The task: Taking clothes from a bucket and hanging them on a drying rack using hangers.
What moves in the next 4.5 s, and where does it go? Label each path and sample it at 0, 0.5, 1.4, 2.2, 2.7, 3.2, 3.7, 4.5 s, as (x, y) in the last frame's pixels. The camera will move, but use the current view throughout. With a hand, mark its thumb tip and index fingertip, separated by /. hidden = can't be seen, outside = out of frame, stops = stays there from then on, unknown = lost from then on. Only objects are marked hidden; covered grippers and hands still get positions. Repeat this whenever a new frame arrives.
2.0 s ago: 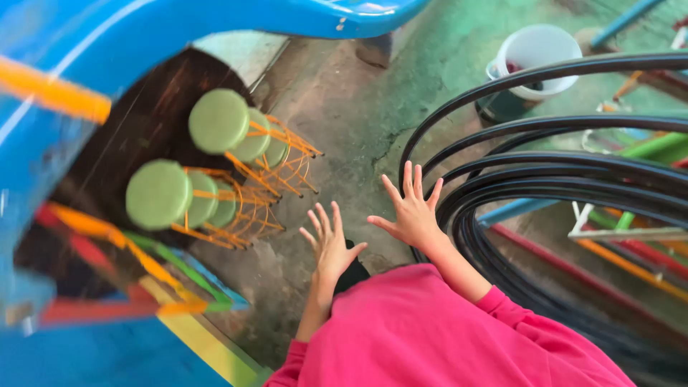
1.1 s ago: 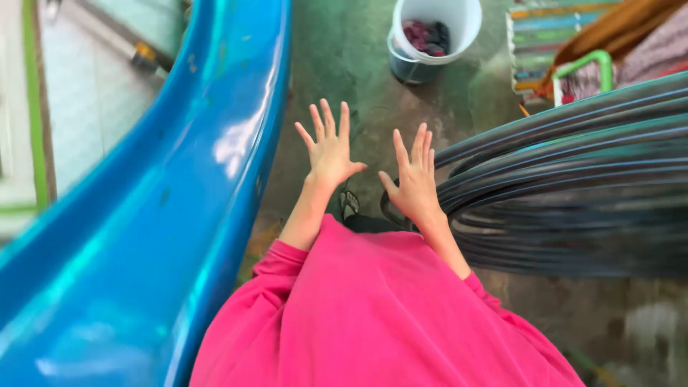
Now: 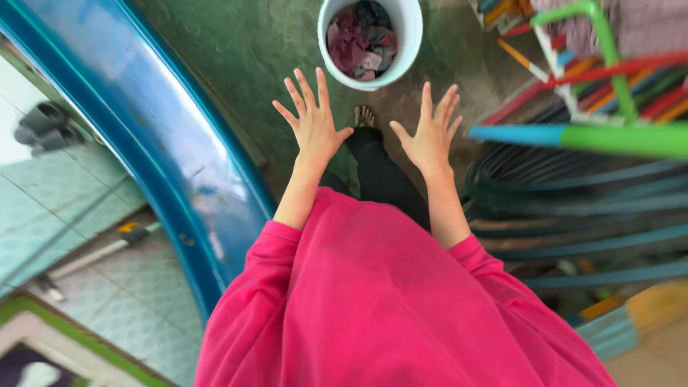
maroon garment: (345, 43) (345, 43) (373, 75) (365, 63) (377, 62) (372, 80) (348, 88) (348, 88)
left hand: (353, 130)/(314, 68) (369, 111)/(341, 80) (353, 93)/(343, 73) (357, 89)/(353, 69) (357, 86)/(356, 61) (356, 83)/(356, 60) (357, 81)/(354, 57) (357, 86)/(355, 62)
right hand: (392, 126)/(431, 81) (384, 104)/(397, 66) (387, 106)/(389, 103) (375, 110)/(369, 103) (353, 76)/(353, 68) (375, 82)/(371, 64) (351, 87)/(348, 80) (358, 108)/(348, 95)

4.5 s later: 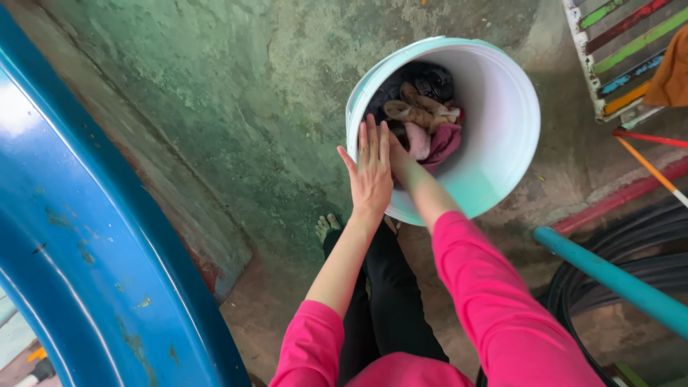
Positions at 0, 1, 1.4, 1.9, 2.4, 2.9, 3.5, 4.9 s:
light blue shirt: hidden (412, 136) (437, 179) (467, 270) (490, 264) (508, 316) hidden hidden
left hand: (378, 158)/(380, 121) (406, 187)/(404, 148) (471, 260)/(476, 248) (390, 221)/(423, 212) (464, 283)/(475, 249) (421, 288)/(473, 285) unknown
right hand: (370, 160)/(358, 140) (427, 183)/(440, 164) (492, 197)/(459, 195) (498, 340)/(490, 304) (588, 311)/(531, 253) (629, 328)/outside (401, 181)/(430, 123) unknown

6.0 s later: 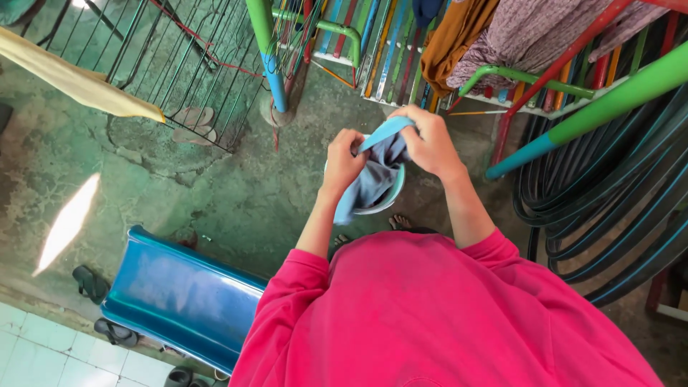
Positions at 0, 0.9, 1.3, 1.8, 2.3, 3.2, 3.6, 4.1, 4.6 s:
light blue shirt: (374, 170) (373, 161) (373, 170) (354, 181) (360, 170) (358, 178) (352, 156) (366, 129) (359, 115)
green wire hanger: hidden hidden hidden hidden (354, 22) (392, 38) (392, 40) (403, 37) (397, 39)
left hand: (367, 149)/(364, 141) (326, 131)/(330, 132) (338, 123)/(338, 134) (348, 135)/(347, 147) (355, 138)/(354, 142) (363, 140)/(358, 145) (366, 100)/(363, 62) (389, 39)/(394, 20) (366, 25)/(368, 9)
right hand: (404, 125)/(394, 119) (411, 145)/(404, 137) (404, 117)/(404, 128) (327, 6)/(346, 8) (351, 35)/(353, 23) (397, 29)/(401, 35) (390, 39)/(393, 35) (403, 38)/(400, 38) (404, 49)/(404, 48)

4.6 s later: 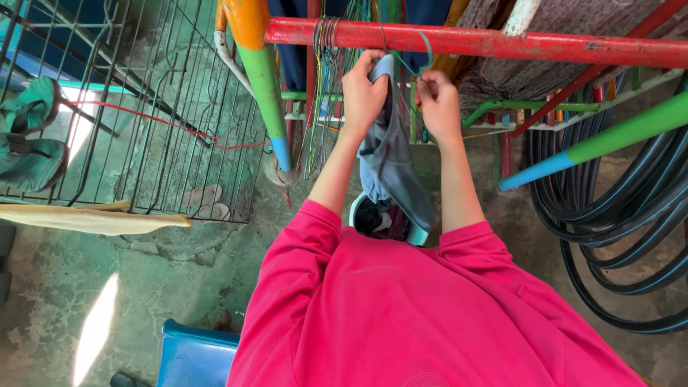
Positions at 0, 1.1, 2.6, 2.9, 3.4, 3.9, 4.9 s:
light blue shirt: (387, 151) (369, 172) (369, 165) (376, 168) (376, 175) (375, 181) (372, 187)
green wire hanger: (411, 75) (426, 125) (430, 144) (430, 144) (450, 144) (459, 127) (457, 117)
left hand: (382, 69)/(382, 55) (371, 126)/(365, 121) (372, 105)/(363, 92) (383, 104)/(369, 89) (382, 123)/(391, 115) (380, 134)/(390, 127) (378, 147)/(390, 141)
right hand: (419, 83)/(418, 81) (431, 126)/(433, 126) (441, 145)/(432, 147) (438, 151)/(432, 150) (466, 148)/(459, 149) (476, 130)/(468, 139) (471, 117)/(468, 128)

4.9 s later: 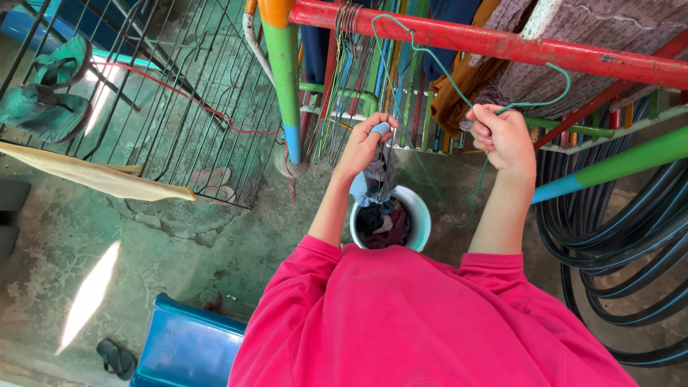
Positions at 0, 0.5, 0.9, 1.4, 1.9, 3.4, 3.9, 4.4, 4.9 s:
light blue shirt: (375, 172) (376, 174) (374, 175) (371, 167) (367, 173) (388, 188) (386, 183) (366, 195) (369, 212)
green wire hanger: (462, 108) (462, 96) (480, 92) (478, 109) (460, 133) (456, 194) (484, 190) (469, 188) (459, 186)
left hand: (383, 134)/(395, 127) (385, 140)/(397, 136) (386, 138)/(399, 135) (373, 102)/(385, 98) (365, 117)/(359, 107) (431, 187)/(425, 184) (380, 200)/(368, 192) (317, 163)/(309, 149) (390, 182)/(382, 173)
right hand: (476, 108)/(473, 119) (479, 98)/(473, 104) (500, 90)/(498, 82) (502, 114)/(501, 104) (484, 141)/(480, 135) (433, 192)/(434, 198) (475, 180)/(475, 191) (469, 183)/(465, 188) (461, 182)/(459, 190)

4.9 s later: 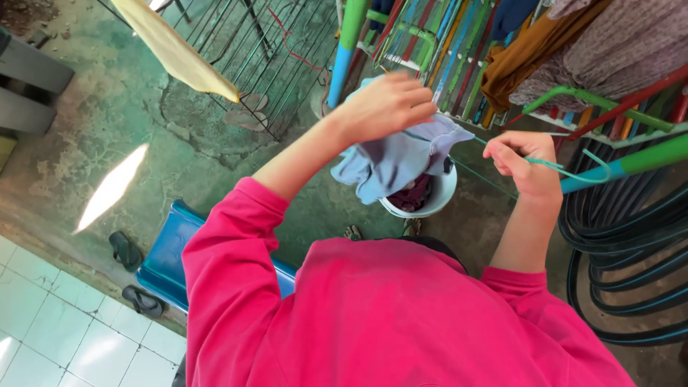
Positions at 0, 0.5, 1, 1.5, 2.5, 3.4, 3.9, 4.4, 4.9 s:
light blue shirt: (398, 151) (383, 132) (383, 136) (366, 139) (433, 140) (425, 176) (396, 180) (392, 172) (443, 185)
green wire hanger: (492, 151) (487, 129) (467, 98) (413, 93) (462, 86) (443, 122) (393, 126) (405, 129) (496, 165)
left hand: (428, 123)/(422, 112) (465, 116)/(461, 111) (416, 59)/(391, 80) (359, 37)/(332, 68) (346, 109)/(332, 99) (364, 124)/(361, 122) (327, 130)/(324, 127) (344, 132)/(342, 127) (390, 149)/(390, 137)
right hand: (497, 146)/(491, 155) (468, 126)/(467, 134) (420, 149)/(441, 121) (459, 146)/(463, 151) (521, 97)/(544, 98) (498, 151)/(519, 147) (484, 175)/(494, 183) (472, 155)/(477, 151) (563, 210)/(567, 209)

